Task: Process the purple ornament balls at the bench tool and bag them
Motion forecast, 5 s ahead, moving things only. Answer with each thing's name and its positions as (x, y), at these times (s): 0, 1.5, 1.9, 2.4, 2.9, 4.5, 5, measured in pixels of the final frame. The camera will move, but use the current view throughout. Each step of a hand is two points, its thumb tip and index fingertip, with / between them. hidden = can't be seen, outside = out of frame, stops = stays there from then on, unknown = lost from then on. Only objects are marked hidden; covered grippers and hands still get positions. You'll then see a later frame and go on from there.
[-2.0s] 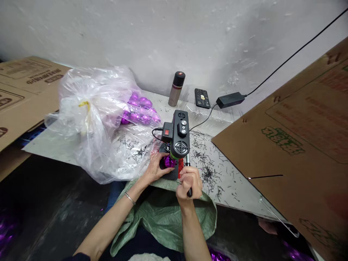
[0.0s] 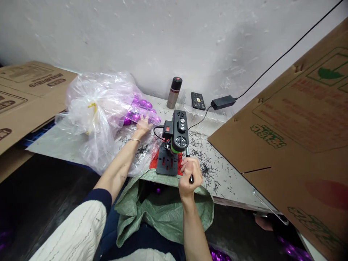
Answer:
shiny purple ornament ball: (146, 118) (166, 157) (167, 158) (170, 158) (170, 159) (165, 191) hidden
left hand: (153, 123)/(150, 118) (168, 163)/(163, 153) (168, 164)/(165, 154) (171, 163)/(168, 152) (172, 165)/(168, 153) (155, 156)/(154, 144) (159, 128)/(157, 122)

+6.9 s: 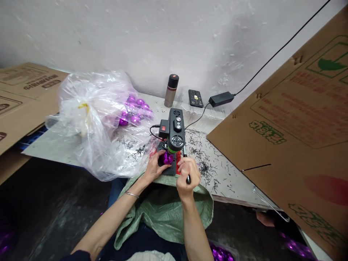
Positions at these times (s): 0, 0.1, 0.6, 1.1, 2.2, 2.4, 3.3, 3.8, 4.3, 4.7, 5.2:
shiny purple ornament ball: hidden hidden hidden hidden (137, 132) (138, 151) (165, 158) (167, 157) stops
left hand: (169, 164)/(165, 152) (169, 164)/(165, 153) (169, 164)/(165, 153) (170, 164)/(166, 152) (141, 130)/(133, 124) (138, 147)/(139, 141) (168, 164)/(163, 152) (170, 163)/(166, 150) stops
right hand: (185, 164)/(178, 174) (184, 167)/(176, 174) (183, 170)/(175, 174) (181, 171)/(175, 175) (184, 165)/(177, 175) (185, 162)/(178, 173) (188, 159)/(181, 169) (187, 159)/(180, 171) (183, 168)/(175, 174) (183, 170)/(175, 174) (183, 170)/(175, 175)

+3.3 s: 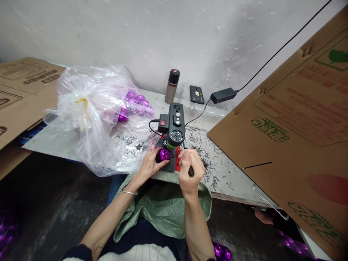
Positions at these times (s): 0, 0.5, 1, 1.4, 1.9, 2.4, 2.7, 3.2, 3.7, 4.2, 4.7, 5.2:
black-handled drill press lever: (191, 171) (191, 172) (183, 177) (183, 178) (183, 177) (183, 177) (184, 177) (182, 178) (184, 178) (183, 177) (193, 170) (188, 174)
shiny purple ornament ball: (164, 154) (167, 154) (168, 155) (168, 155) (168, 156) (168, 155) (168, 155) (168, 155) (169, 155) (168, 155) (168, 155) (159, 197)
left hand: (167, 160)/(163, 149) (169, 160)/(166, 147) (170, 160)/(166, 147) (170, 160)/(166, 148) (170, 160)/(166, 148) (169, 159)/(166, 148) (170, 159)/(166, 148) (169, 159)/(166, 148) (171, 160)/(166, 148) (171, 160)/(166, 148) (171, 160)/(166, 148) (162, 200)/(167, 186)
right hand: (186, 155)/(179, 165) (186, 156)/(179, 167) (182, 164)/(174, 170) (182, 166)/(173, 171) (182, 167)/(174, 172) (181, 167)/(174, 171) (184, 164)/(175, 171) (181, 167)/(173, 171) (183, 164)/(176, 172) (182, 166)/(174, 172) (187, 157)/(179, 168) (186, 159)/(178, 169)

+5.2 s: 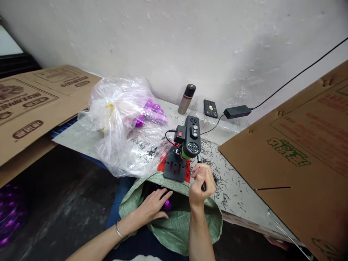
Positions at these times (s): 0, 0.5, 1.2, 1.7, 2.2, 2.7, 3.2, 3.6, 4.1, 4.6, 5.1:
black-handled drill press lever: (203, 186) (202, 186) (202, 185) (208, 181) (208, 182) (207, 184) (205, 186) (197, 188) (196, 188) (193, 187) (203, 186)
shiny purple ornament ball: hidden (137, 118) (151, 157) (165, 162) (174, 161) (176, 164) (178, 163) (178, 164) (179, 163) (179, 163) (172, 187)
left hand: (168, 210)/(174, 196) (143, 127)/(143, 119) (147, 153)/(150, 149) (167, 158)/(165, 154) (176, 166)/(172, 155) (177, 169)/(176, 158) (180, 169)/(177, 156) (181, 170)/(178, 157) (181, 170)/(178, 157) (180, 170)/(178, 157) (174, 191)/(171, 167)
right hand: (201, 170)/(192, 179) (200, 171)/(190, 180) (200, 170)/(192, 180) (204, 164)/(196, 177) (203, 165)/(196, 177) (203, 167)/(195, 176) (201, 170)/(193, 178) (196, 177)/(187, 181) (196, 178)/(186, 181) (194, 178)/(185, 182) (201, 171)/(191, 180)

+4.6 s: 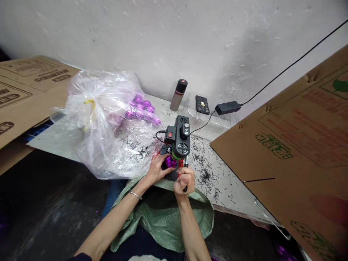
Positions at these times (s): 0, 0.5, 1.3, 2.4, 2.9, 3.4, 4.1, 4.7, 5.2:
black-handled drill press lever: (185, 188) (194, 187) (191, 188) (201, 182) (199, 183) (198, 185) (188, 189) stops
shiny purple ornament ball: (171, 162) (164, 187) hidden hidden hidden hidden hidden hidden hidden
shiny purple ornament ball: (157, 122) (157, 122) (151, 135) (157, 160) (167, 162) (168, 162) (171, 162) stops
left hand: (173, 169)/(170, 156) (166, 191)/(163, 167) (157, 136)/(154, 133) (153, 154)/(157, 154) (169, 166)/(165, 155) (169, 169)/(168, 155) (173, 170)/(171, 156) stops
right hand: (185, 179)/(177, 183) (192, 171)/(183, 181) (191, 173)/(181, 182) (197, 163)/(189, 178) (195, 166)/(188, 181) (193, 168)/(186, 180) (187, 177)/(178, 181) stops

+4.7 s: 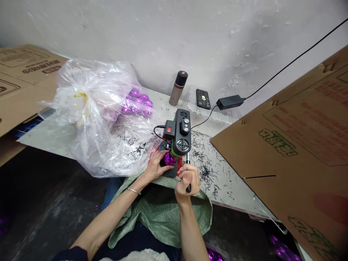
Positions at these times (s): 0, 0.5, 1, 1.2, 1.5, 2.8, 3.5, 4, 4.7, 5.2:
black-handled drill press lever: (188, 187) (187, 187) (185, 186) (183, 186) (200, 183) (190, 185) (190, 186) (197, 182) stops
shiny purple ornament ball: hidden hidden hidden hidden hidden hidden (134, 138) (154, 155) (167, 158) (168, 157)
right hand: (187, 174)/(177, 178) (186, 176)/(177, 179) (185, 176)/(176, 179) (183, 176)/(175, 180) (196, 165)/(186, 177) (189, 171)/(179, 179) (189, 170)/(179, 179) (194, 164)/(185, 176) stops

